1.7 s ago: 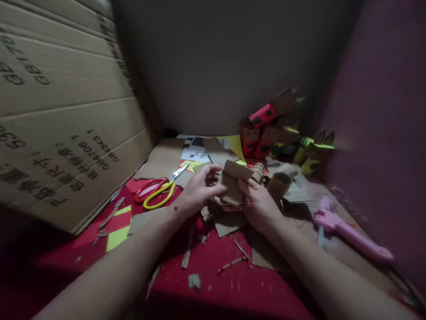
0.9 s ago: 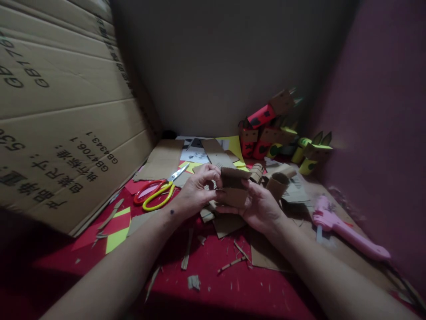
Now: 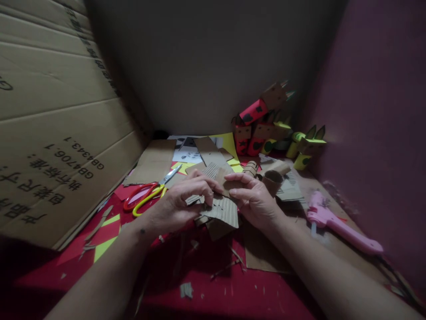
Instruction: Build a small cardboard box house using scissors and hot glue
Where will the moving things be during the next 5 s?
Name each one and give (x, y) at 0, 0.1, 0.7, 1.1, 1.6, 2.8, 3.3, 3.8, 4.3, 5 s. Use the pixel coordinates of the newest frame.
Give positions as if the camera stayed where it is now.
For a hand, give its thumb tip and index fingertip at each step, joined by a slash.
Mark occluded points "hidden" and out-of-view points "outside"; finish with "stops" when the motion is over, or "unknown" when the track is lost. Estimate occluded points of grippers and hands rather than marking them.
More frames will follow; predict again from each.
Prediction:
small folded brown cardboard piece: (224, 200) (225, 199) (224, 197) (220, 196) (218, 195) (213, 185) (216, 190) (218, 193) (214, 192) (222, 200)
left hand: (210, 202)/(211, 211) (211, 202)/(211, 211) (209, 202)/(211, 208) (210, 192)/(206, 192) (210, 192)/(206, 191) (210, 184)/(207, 186) (214, 189)/(207, 192) (211, 185)/(209, 198) (215, 198)/(214, 195) (212, 185)/(209, 191)
right hand: (229, 193)/(230, 177) (229, 193)/(229, 177) (229, 200)/(223, 182) (237, 177)/(213, 176) (237, 178)/(213, 171) (227, 182)/(224, 186) (221, 190)/(218, 185) (223, 187)/(220, 183) (219, 196)/(217, 191) (220, 189)/(218, 192)

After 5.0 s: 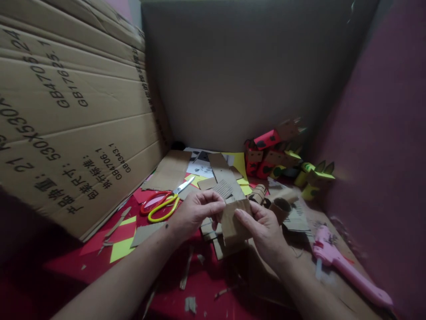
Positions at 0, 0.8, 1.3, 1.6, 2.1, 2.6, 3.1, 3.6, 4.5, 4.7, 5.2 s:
small folded brown cardboard piece: (235, 220) (226, 226) (233, 243) (227, 213) (230, 214) (232, 216) (231, 215) (231, 216) (224, 215) (225, 214) (227, 217)
left hand: (229, 205)/(224, 210) (220, 214)/(215, 221) (233, 234)/(223, 244) (222, 214)/(222, 216) (223, 215)/(233, 209) (220, 220)/(230, 214) (219, 208)/(224, 215) (226, 224)/(227, 227) (231, 221)/(233, 219) (232, 219)/(237, 217) (234, 218)/(238, 216)
right hand: (235, 210)/(231, 212) (226, 217)/(223, 213) (222, 204)/(215, 200) (259, 188)/(254, 188) (241, 208)/(249, 205) (243, 212)/(251, 203) (244, 212)/(249, 200) (241, 214)/(243, 200) (233, 218)/(232, 209) (232, 217)/(229, 207) (233, 217)/(231, 206)

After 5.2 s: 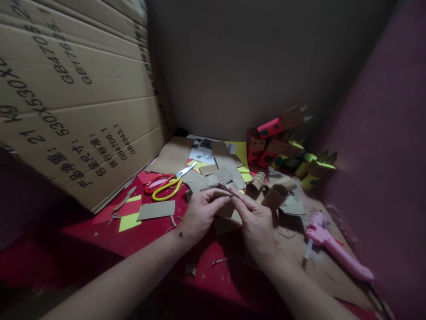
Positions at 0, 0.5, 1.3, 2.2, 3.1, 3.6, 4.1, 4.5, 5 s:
small folded brown cardboard piece: (226, 197) (226, 201) (226, 202) (216, 219) (221, 219) (222, 219) (224, 219) (227, 216) (230, 210)
left hand: (232, 198)/(236, 197) (232, 199)/(234, 197) (225, 192)/(227, 180) (231, 198)/(226, 203) (229, 201)/(226, 202) (231, 200)/(225, 203) (234, 199)/(226, 204) (233, 202)/(226, 204) (231, 213)/(228, 204)
right hand: (232, 197)/(230, 187) (233, 198)/(229, 190) (233, 199)/(224, 203) (226, 204)/(224, 217) (229, 202)/(232, 212) (234, 195)/(237, 213) (234, 199)/(240, 217) (231, 203)/(232, 207) (228, 209)/(230, 198)

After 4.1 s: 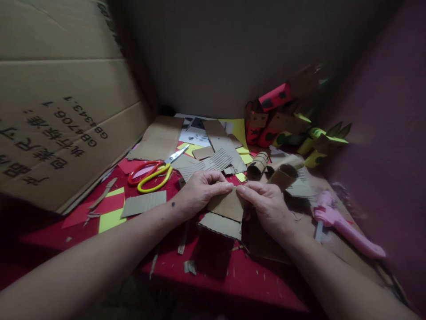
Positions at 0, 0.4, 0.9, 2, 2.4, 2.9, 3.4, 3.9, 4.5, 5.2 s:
small folded brown cardboard piece: (224, 210) (228, 205) (231, 199) (230, 196) (233, 193) (235, 202) (238, 191) (234, 193) (233, 194) (229, 199)
left hand: (235, 186)/(226, 191) (235, 189)/(225, 191) (232, 202)/(228, 192) (230, 195)/(228, 186) (225, 176)/(217, 191) (228, 192)/(224, 199) (225, 200)/(241, 188) (228, 187)/(223, 198) (227, 189)/(219, 201) (228, 193)/(228, 185)
right hand: (235, 186)/(243, 206) (233, 191)/(233, 194) (229, 199)/(231, 184) (234, 199)/(231, 181) (237, 196)/(233, 173) (242, 184)/(233, 179) (248, 188)/(243, 182) (231, 197)/(231, 188) (233, 193)/(228, 184) (230, 198)/(223, 190)

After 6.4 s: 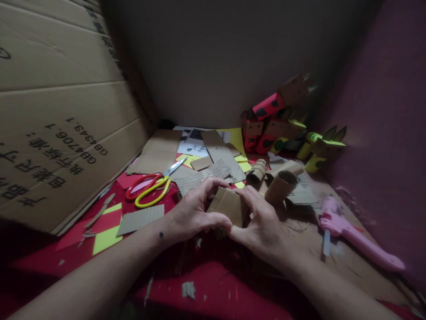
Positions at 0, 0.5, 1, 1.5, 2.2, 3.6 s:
small folded brown cardboard piece: (228, 206) (228, 206) (231, 212) (234, 216) (236, 215) (216, 215)
left hand: (232, 225)/(227, 189) (231, 215)/(227, 191) (226, 214)/(238, 186) (229, 216)/(238, 194) (227, 222)/(231, 225) (214, 194)/(214, 182)
right hand: (224, 222)/(227, 202) (225, 219)/(225, 202) (238, 195)/(236, 211) (234, 200)/(230, 207) (234, 200)/(232, 202) (230, 217)/(234, 200)

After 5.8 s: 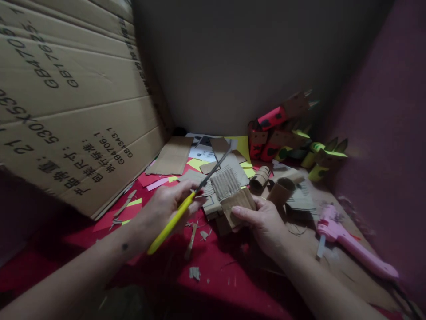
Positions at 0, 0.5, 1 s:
scissors with red and yellow handles: (188, 200) (189, 224) (192, 223)
left hand: (205, 198)/(204, 194) (186, 233)/(195, 220) (190, 234)/(199, 217)

